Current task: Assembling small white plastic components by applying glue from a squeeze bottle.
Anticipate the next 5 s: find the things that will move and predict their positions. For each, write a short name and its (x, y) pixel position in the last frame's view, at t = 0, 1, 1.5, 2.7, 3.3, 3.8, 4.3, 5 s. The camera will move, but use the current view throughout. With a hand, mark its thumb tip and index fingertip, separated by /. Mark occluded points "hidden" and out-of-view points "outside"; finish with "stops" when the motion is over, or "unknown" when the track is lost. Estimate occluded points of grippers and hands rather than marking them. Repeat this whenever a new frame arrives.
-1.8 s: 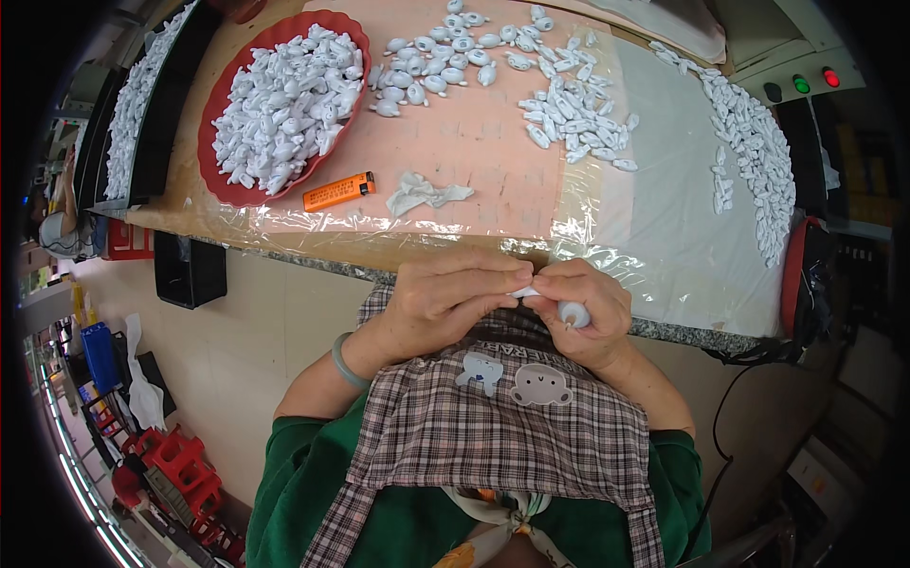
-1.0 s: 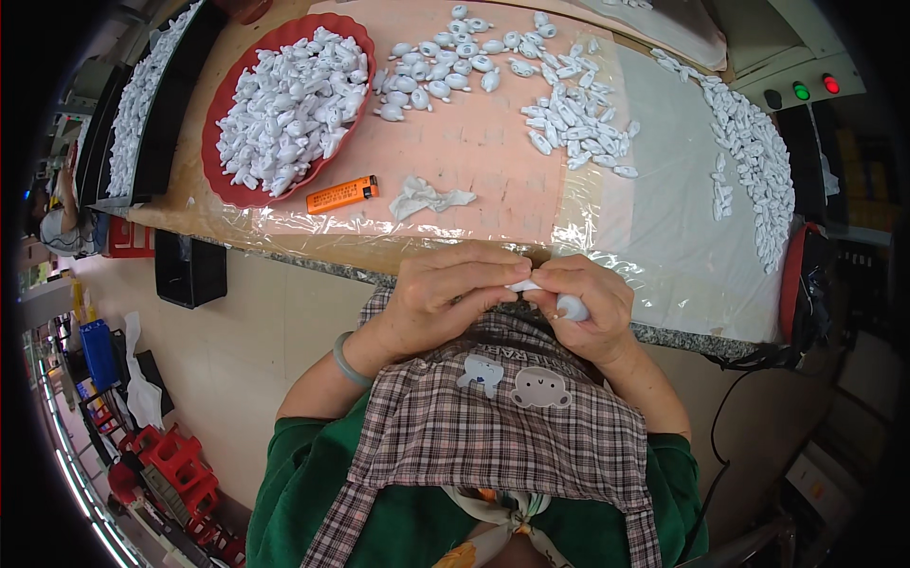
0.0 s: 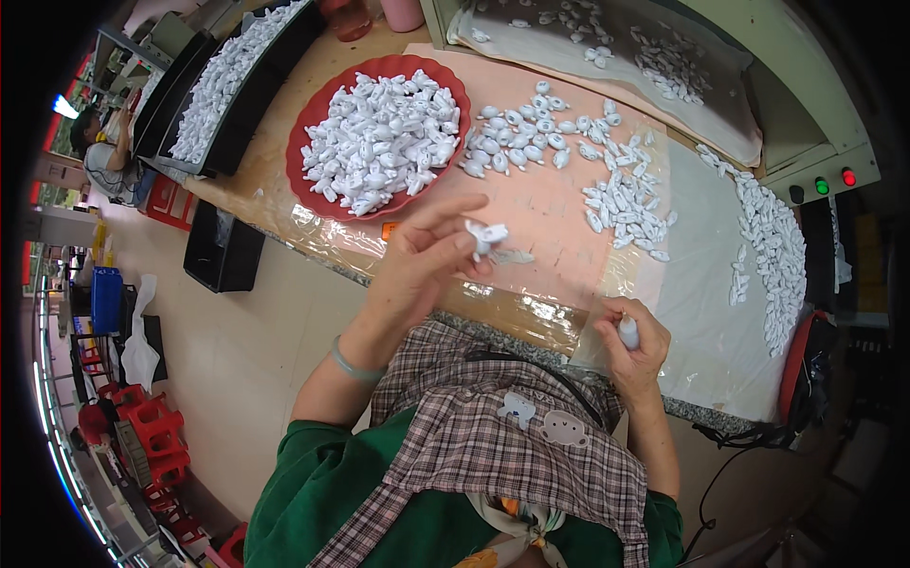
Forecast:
translucent glue squeeze bottle: (628, 331) (619, 329) (645, 322) (648, 340) (649, 340) (644, 347) (654, 334) (634, 251)
round white plastic body: (562, 158) (569, 231) (572, 278) (568, 313) (567, 320) (562, 312) (561, 306) (553, 303)
slender white plastic piece: (623, 240) (623, 240) (623, 240) (623, 240) (623, 240) (623, 240) (623, 240) (614, 269)
left hand: (466, 233)/(483, 204) (561, 169)/(563, 153) (562, 280)/(580, 267) (556, 311)/(579, 299) (559, 318)/(576, 308) (558, 314)/(564, 303) (557, 311)/(564, 295) (547, 306)/(554, 293)
right hand: (595, 321)/(610, 302) (591, 319)/(604, 302) (633, 321)/(647, 296) (657, 349)/(670, 307) (655, 350)/(671, 312) (641, 360)/(665, 321) (647, 341)/(669, 312) (620, 247)/(638, 239)

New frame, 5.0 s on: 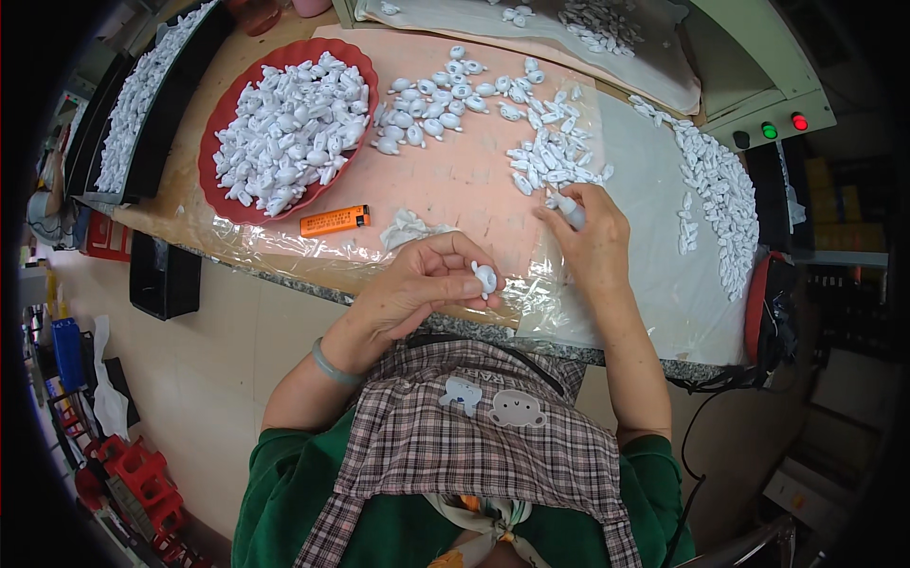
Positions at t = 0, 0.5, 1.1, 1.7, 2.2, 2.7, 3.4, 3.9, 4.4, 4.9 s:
translucent glue squeeze bottle: (569, 210) (597, 250) (565, 300) (560, 312) (559, 315) (554, 352) (549, 357) (557, 349) (568, 336) (554, 327)
round white plastic body: (485, 278) (490, 275) (500, 299) (499, 314) (498, 316) (498, 318) (500, 322) (500, 308) (292, 127) hidden
slender white plastic piece: (549, 233) (543, 258) (516, 301) (514, 316) (513, 319) (511, 321) (512, 322) (512, 322) (309, 125) hidden
left hand: (480, 282)/(486, 267) (486, 280)/(491, 266) (497, 311)/(499, 287) (494, 320)/(497, 302) (494, 325)/(496, 305) (494, 331)/(505, 309) (494, 329)/(508, 308) (494, 317)/(504, 301) (306, 145)/(301, 117) (377, 158)/(378, 148)
right hand: (553, 208)/(572, 197) (558, 248)/(558, 247) (524, 298)/(523, 291) (517, 314)/(520, 312) (515, 316)/(520, 315) (511, 330)/(523, 322) (509, 330)/(522, 322) (506, 341)/(529, 316) (531, 320)/(547, 305) (524, 312)/(533, 299)

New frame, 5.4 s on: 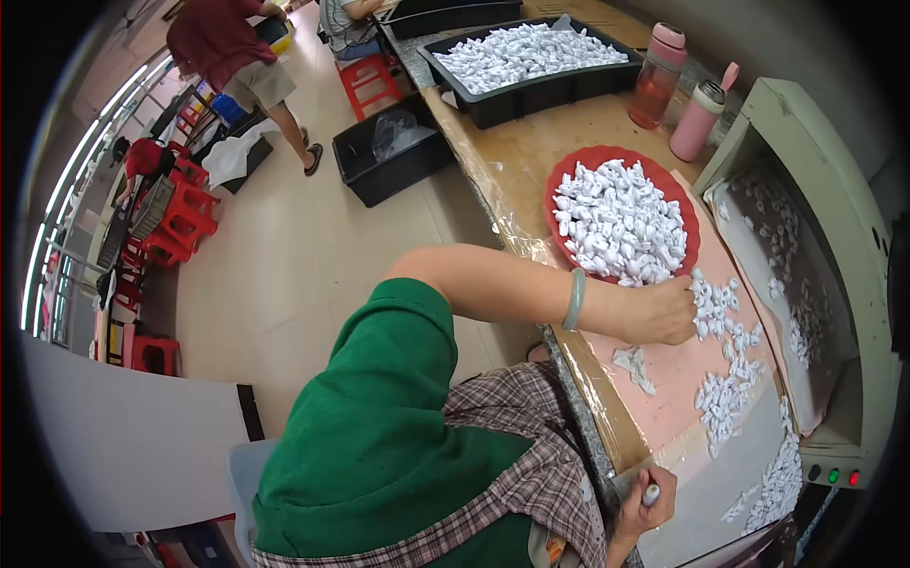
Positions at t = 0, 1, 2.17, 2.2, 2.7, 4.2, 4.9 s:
translucent glue squeeze bottle: (650, 494) (698, 475) (688, 488) (688, 488) (686, 485) (686, 487) (721, 467)
round white plastic body: hidden (663, 414) (651, 430) (651, 430) (651, 435) (649, 429) (646, 428)
left hand: (670, 328)/(669, 320) (656, 409)/(668, 413) (647, 425)/(663, 420) (646, 425)/(663, 420) (647, 429)/(661, 426) (646, 430)/(652, 420) (643, 427)/(650, 419)
right hand: (647, 470)/(653, 469) (692, 472)/(716, 463) (690, 494)/(713, 478) (690, 495)/(712, 478) (687, 492)/(708, 475) (683, 488)/(704, 476) (711, 458)/(722, 452)

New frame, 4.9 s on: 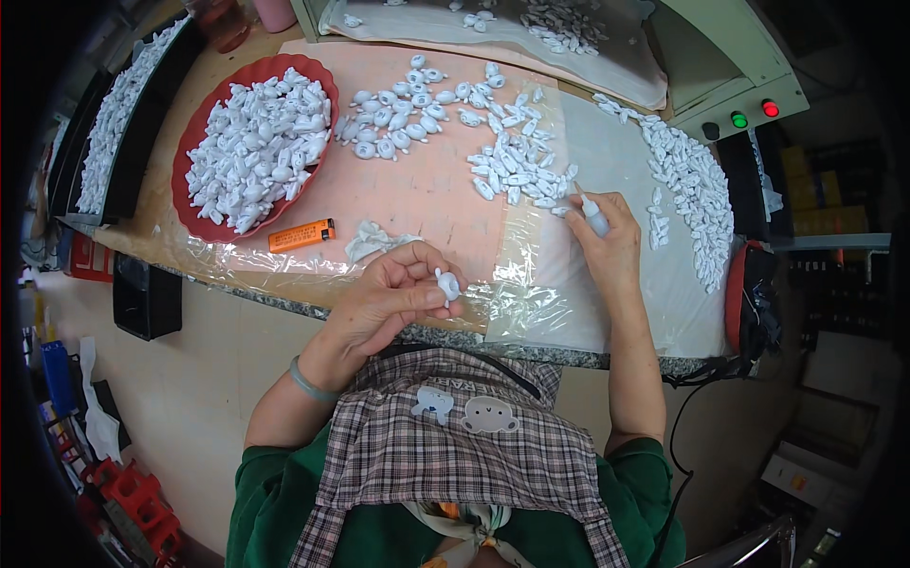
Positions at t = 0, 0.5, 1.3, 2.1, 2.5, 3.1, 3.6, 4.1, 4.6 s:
translucent glue squeeze bottle: (594, 216) (557, 280) (530, 314) (526, 319) (524, 334) (518, 317) (552, 305) (546, 309) (555, 296)
round white plastic body: (448, 285) (460, 285) (469, 317) (467, 319) (467, 309) (455, 294) hidden hidden hidden
slender white plastic piece: (560, 212) (513, 279) (485, 319) (481, 321) (485, 316) (472, 298) hidden hidden hidden
left hand: (441, 289)/(442, 273) (456, 293)/(464, 271) (465, 331)/(472, 307) (461, 332)/(470, 308) (462, 322)/(474, 293) (445, 300)/(449, 272) (334, 153)/(346, 127) (383, 169)/(387, 158) (373, 184)/(380, 177)
right hand: (574, 218)/(580, 203) (519, 284)/(526, 272) (488, 324)/(491, 312) (485, 327)/(487, 316) (479, 321)/(491, 307) (478, 312)/(487, 284) (517, 295)/(522, 276) (512, 300)/(519, 285) (520, 292)/(522, 275)

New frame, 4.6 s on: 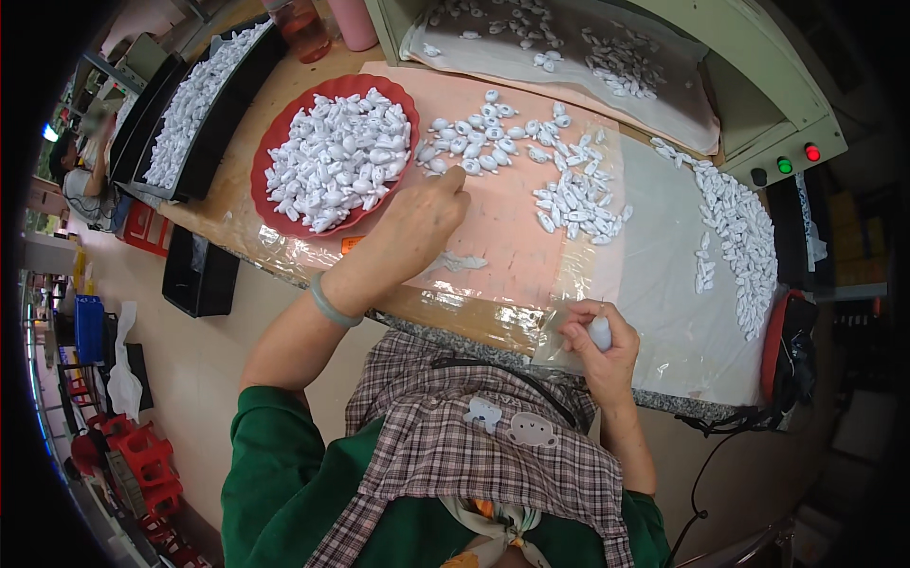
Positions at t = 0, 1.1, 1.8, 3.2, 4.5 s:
translucent glue squeeze bottle: (600, 331) (617, 323) (604, 337) (593, 347) (568, 235)
round white plastic body: hidden (516, 309) (519, 318) (514, 315) (482, 309)
left hand: (445, 209)/(453, 203) (510, 314)/(527, 299) (508, 320)/(529, 304) (510, 321)/(517, 308) (476, 318)/(485, 302)
right hand: (569, 324)/(572, 308) (632, 326)/(633, 286) (613, 346)/(623, 305) (595, 359)/(611, 322) (554, 233)/(562, 217)

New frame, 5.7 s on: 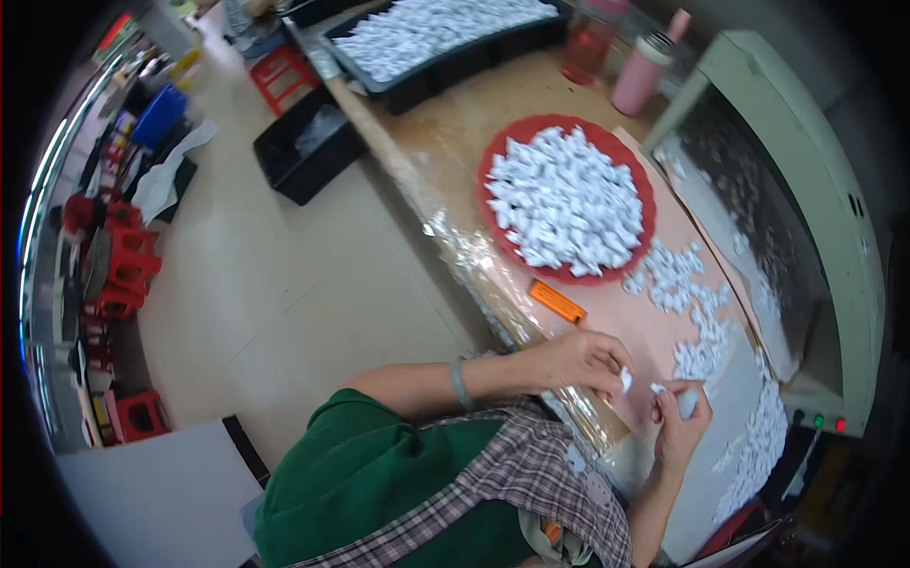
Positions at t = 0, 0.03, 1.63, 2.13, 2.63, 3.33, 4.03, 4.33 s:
translucent glue squeeze bottle: (685, 402) (685, 403) (642, 437) (647, 440) (648, 450) (634, 456) (652, 433) (647, 431)
round white plastic body: (626, 379) (625, 378) (610, 414) (618, 411) (625, 413) (616, 419) hidden hidden
slender white plastic piece: (657, 388) (656, 389) (627, 420) (636, 418) (646, 423) (636, 424) hidden hidden
left hand: (622, 388)/(631, 380) (618, 385)/(628, 375) (603, 417)/(614, 405) (611, 415)/(624, 402) (615, 421)/(633, 408) (606, 420)/(625, 412) (625, 260)/(658, 240) (633, 261)/(649, 251)
right hand: (665, 385)/(668, 386) (662, 386)/(666, 387) (618, 422)/(620, 420) (624, 421)/(630, 418) (626, 422)/(642, 420) (614, 426)/(633, 423) (638, 416)/(653, 405) (633, 416)/(648, 404)

